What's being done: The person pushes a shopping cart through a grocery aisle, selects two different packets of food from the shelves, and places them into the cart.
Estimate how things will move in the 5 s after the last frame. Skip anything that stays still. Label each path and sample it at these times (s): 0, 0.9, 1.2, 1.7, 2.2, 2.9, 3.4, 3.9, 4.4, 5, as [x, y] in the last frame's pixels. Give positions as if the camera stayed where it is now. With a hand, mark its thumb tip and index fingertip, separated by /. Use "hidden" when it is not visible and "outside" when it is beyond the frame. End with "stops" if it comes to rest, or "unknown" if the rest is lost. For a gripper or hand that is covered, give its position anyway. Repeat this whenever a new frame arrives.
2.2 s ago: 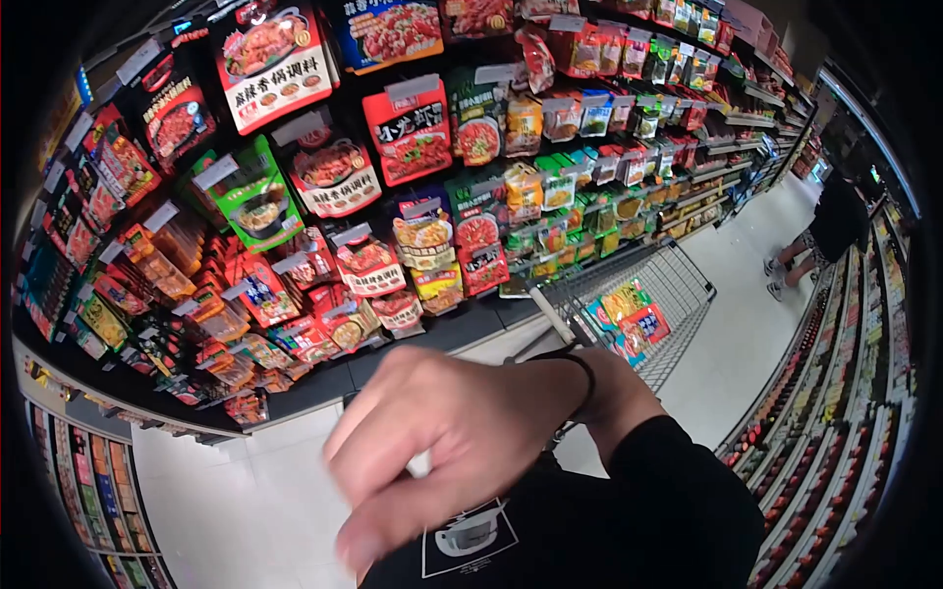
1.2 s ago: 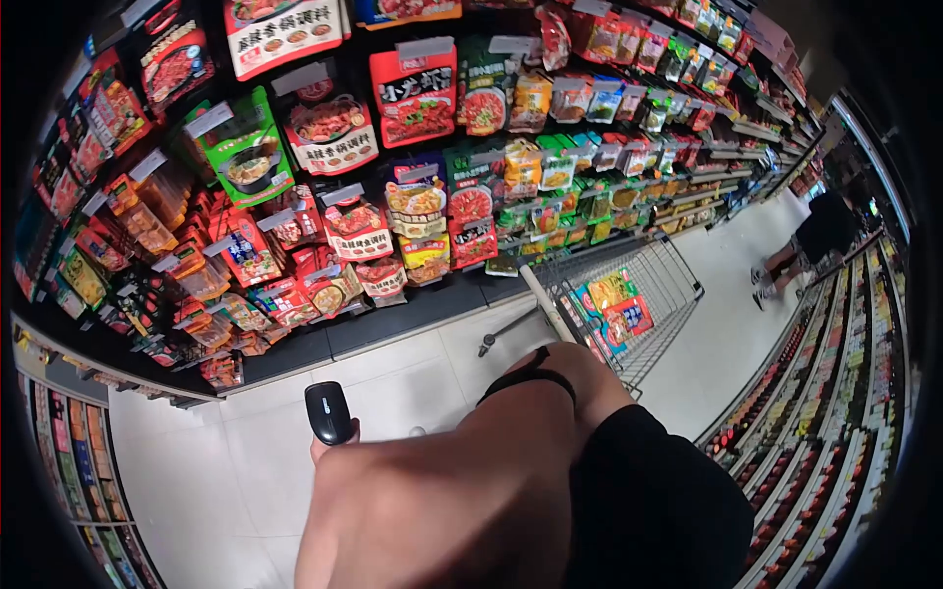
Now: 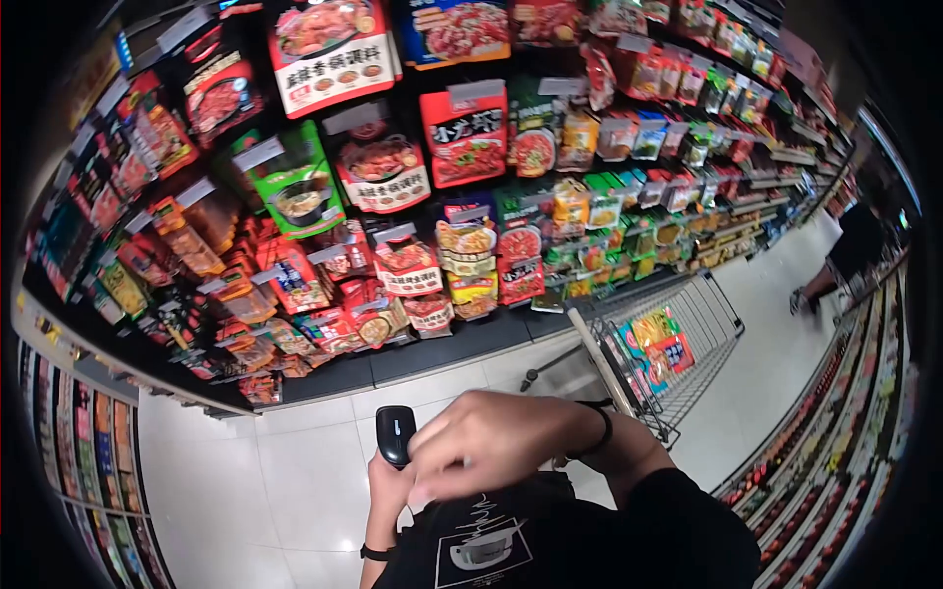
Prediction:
wire shopping cart: [656, 353] [669, 348] [666, 332] [624, 340] stops
black handheld scanner: [395, 434] [459, 422] [460, 425] [364, 430] [355, 418] [367, 445] [361, 458] [360, 459] [362, 454] [369, 439]
left hand: [419, 450]/[404, 441] [483, 440]/[476, 442] [482, 441]/[468, 438] [389, 442]/[378, 444] [382, 425]/[376, 431] [393, 449]/[387, 455] [387, 461]/[380, 468] [385, 464]/[378, 468] [385, 459]/[378, 463] [396, 447]/[388, 450]
right hand: [426, 499]/[438, 487] [604, 384]/[616, 366] [583, 357]/[588, 337] [445, 234]/[451, 217] [375, 80]/[390, 78] [356, 61]/[353, 69] [324, 80]/[329, 76] [340, 74]/[341, 74] [346, 71]/[347, 69] [501, 62]/[502, 56]

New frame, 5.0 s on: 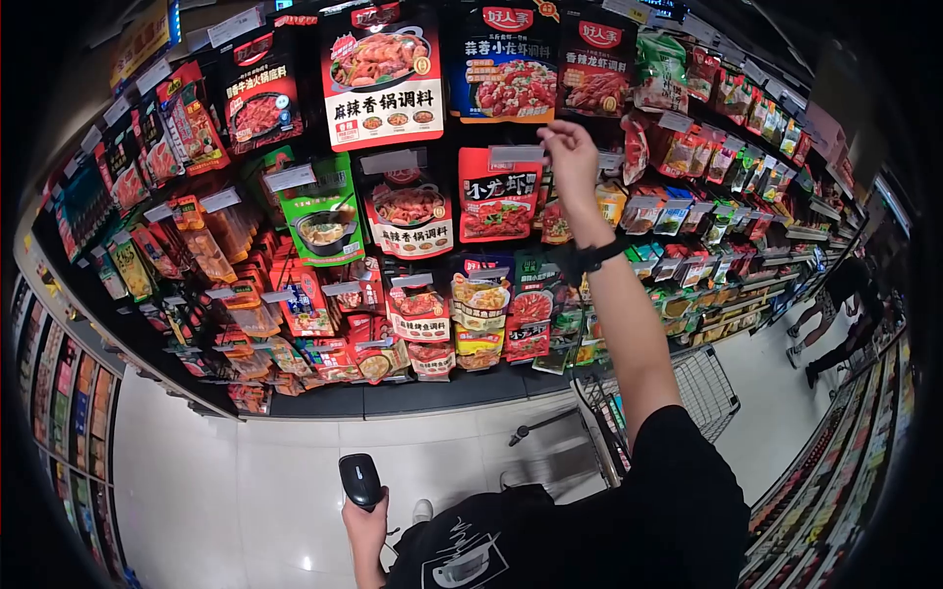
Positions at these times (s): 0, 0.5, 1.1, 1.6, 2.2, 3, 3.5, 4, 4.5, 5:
black handheld scanner: [359, 480] [353, 482] [347, 494] [347, 506] [359, 510] [364, 507] [375, 468] [450, 424] [529, 407] [531, 408]
dark blue crayfish seasoning packet: [507, 65] [503, 65] [504, 67] [503, 66] [504, 65] [522, 66] [603, 263] [692, 461] [700, 444] [647, 429]
left hand: [385, 491]/[377, 493] [379, 494]/[369, 493] [373, 502]/[364, 503] [372, 510]/[364, 514] [385, 517]/[375, 517] [390, 515]/[381, 516] [397, 483]/[388, 483] [459, 446]/[452, 440] [536, 429]/[528, 423] [545, 426]/[537, 428]
right hand: [547, 130]/[549, 123] [528, 104]/[552, 100] [524, 95]/[524, 94] [532, 93]/[550, 96] [510, 93]/[514, 83] [553, 98]/[547, 87] [632, 291]/[630, 271] [692, 483]/[695, 478] [700, 459]/[697, 457] [650, 429]/[648, 425]

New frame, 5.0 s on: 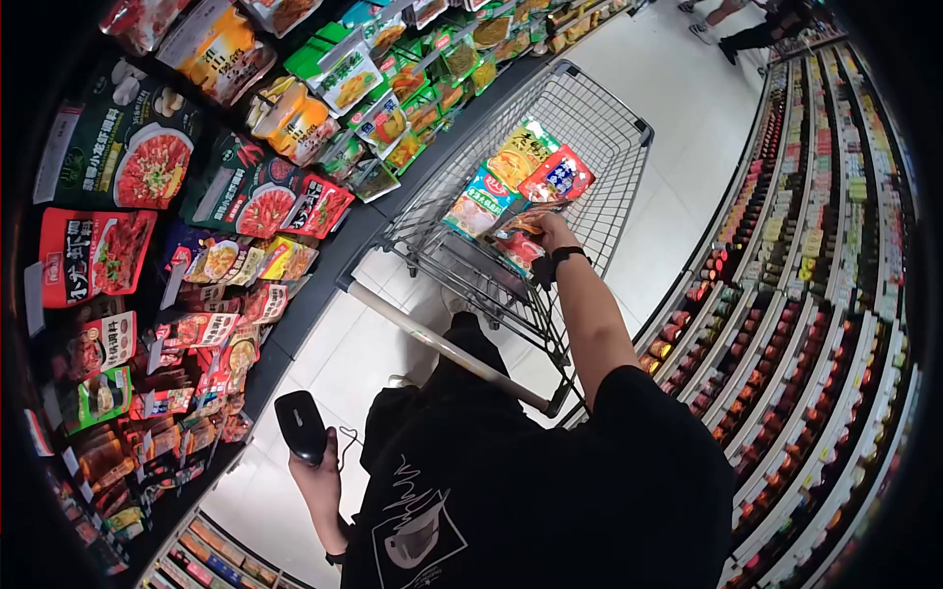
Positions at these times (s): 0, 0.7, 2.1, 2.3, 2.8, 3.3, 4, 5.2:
wire shopping cart: [516, 221] [516, 221] [492, 258] [488, 254] [489, 271] [468, 300] [448, 276] [354, 316]
black handheld scanner: [301, 426] [311, 427] [308, 495] [310, 505] [300, 519] [292, 536] [253, 527] [175, 464]
dark blue crayfish seasoning packet: [525, 224] [511, 208] [531, 191] stops
left hand: [330, 430]/[325, 437] [341, 429]/[336, 436] [329, 497]/[326, 498] [329, 506]/[327, 507] [315, 519]/[315, 519] [304, 536]/[305, 537] [261, 524]/[264, 528] [181, 471]/[177, 464]
right hand: [531, 217]/[527, 211] [520, 220]/[517, 220] [371, 304]/[374, 283] [374, 300]/[376, 278] [382, 297]/[387, 286] [386, 314]/[387, 304] [392, 290]/[407, 290] [341, 346]/[358, 340]

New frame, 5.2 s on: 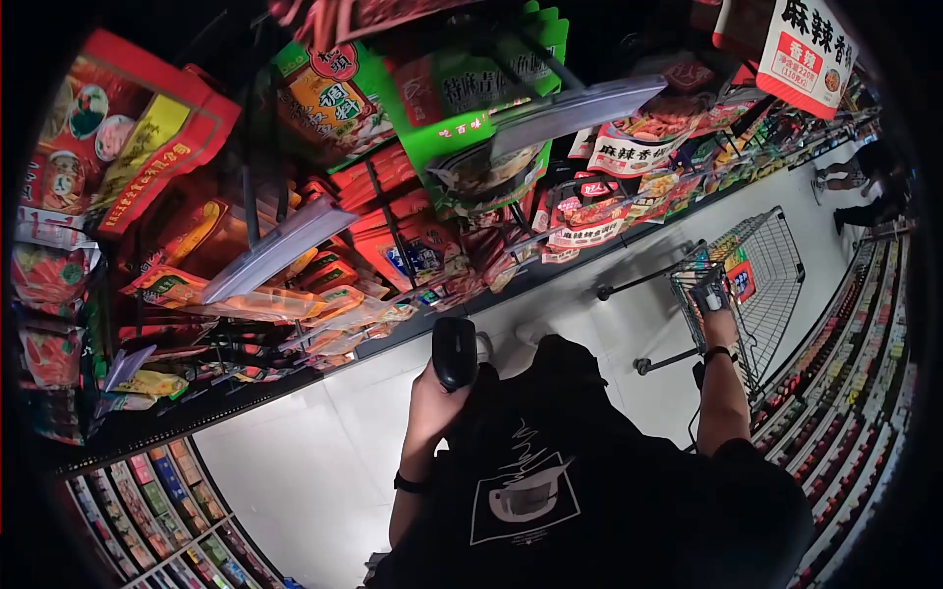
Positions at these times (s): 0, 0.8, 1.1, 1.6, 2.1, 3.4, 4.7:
wire shopping cart: [740, 292] [712, 308] [714, 317] [712, 365] [688, 409] [595, 444] [615, 442]
black handheld scanner: [454, 352] [446, 356] [488, 361] [530, 439] [505, 483] [416, 474] [443, 483]
left hand: [472, 367]/[457, 354] [462, 382]/[451, 369] [496, 388]/[491, 368] [532, 465]/[527, 447] [510, 503]/[502, 497] [419, 497]/[417, 480] [447, 504]/[444, 485]
right hand: [712, 309]/[715, 311] [674, 322]/[680, 318] [682, 366]/[695, 344] [672, 405]/[673, 406] [625, 437]/[626, 447] [542, 469]/[550, 467] [565, 505]/[570, 499]

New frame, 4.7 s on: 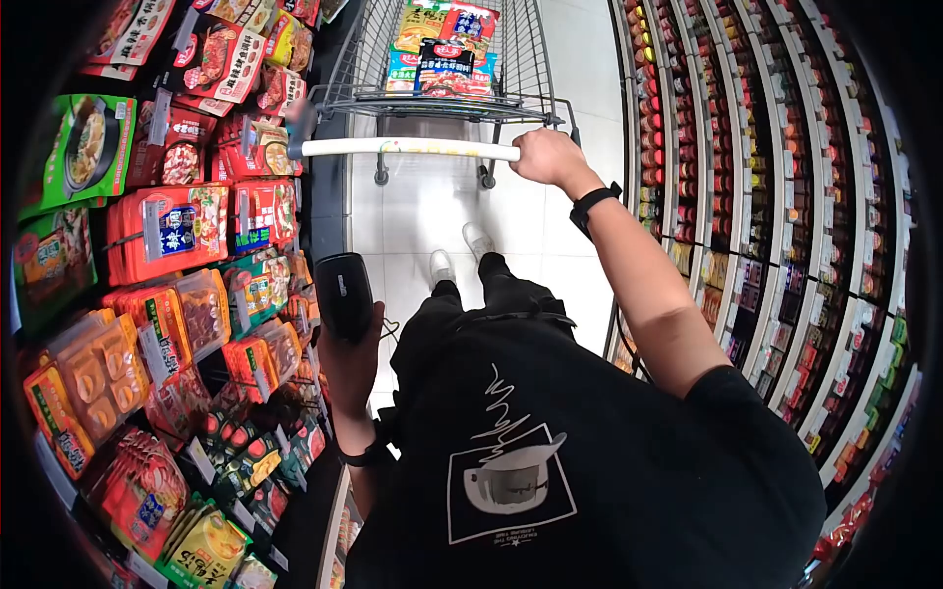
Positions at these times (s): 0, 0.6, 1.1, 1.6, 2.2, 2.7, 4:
wire shopping cart: [442, 71] [433, 66] [432, 70] [437, 76] [438, 75] [437, 77] [514, 22]
black handheld scanner: [343, 296] [332, 315] [335, 320] [343, 318] [352, 322] [337, 341] [423, 134]
left hand: [378, 307]/[356, 298] [366, 327]/[350, 319] [368, 332]/[353, 325] [377, 332]/[362, 324] [387, 334]/[372, 326] [372, 353]/[359, 349] [455, 163]/[442, 157]
right hand: [517, 164]/[520, 159] [505, 159]/[518, 166] [503, 157]/[517, 163] [503, 157]/[516, 162] [502, 159]/[517, 163] [508, 160]/[516, 152] [558, 105]/[557, 107]

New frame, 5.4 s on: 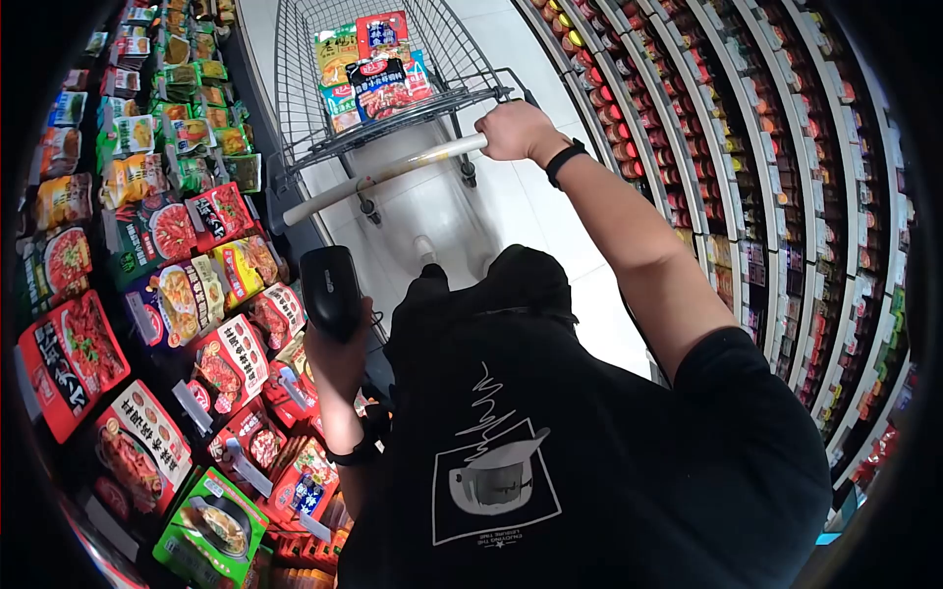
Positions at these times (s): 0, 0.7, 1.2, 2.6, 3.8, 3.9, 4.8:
wire shopping cart: [380, 91] [412, 54] [406, 49] [384, 71] [410, 54] [411, 52] [355, 22]
black handheld scanner: [332, 292] [410, 242] [407, 244] [452, 388] [486, 375] [485, 383] [353, 340]
left hand: [366, 306]/[347, 299] [451, 249]/[440, 255] [448, 256]/[428, 257] [473, 389]/[468, 380] [511, 363]/[507, 368] [506, 366]/[503, 370] [374, 329]/[374, 336]
right hand: [493, 146]/[493, 141] [482, 120]/[482, 119] [493, 126]/[492, 121] [513, 132]/[514, 127] [520, 125]/[520, 122] [529, 120]/[523, 116] [442, 96]/[430, 97]

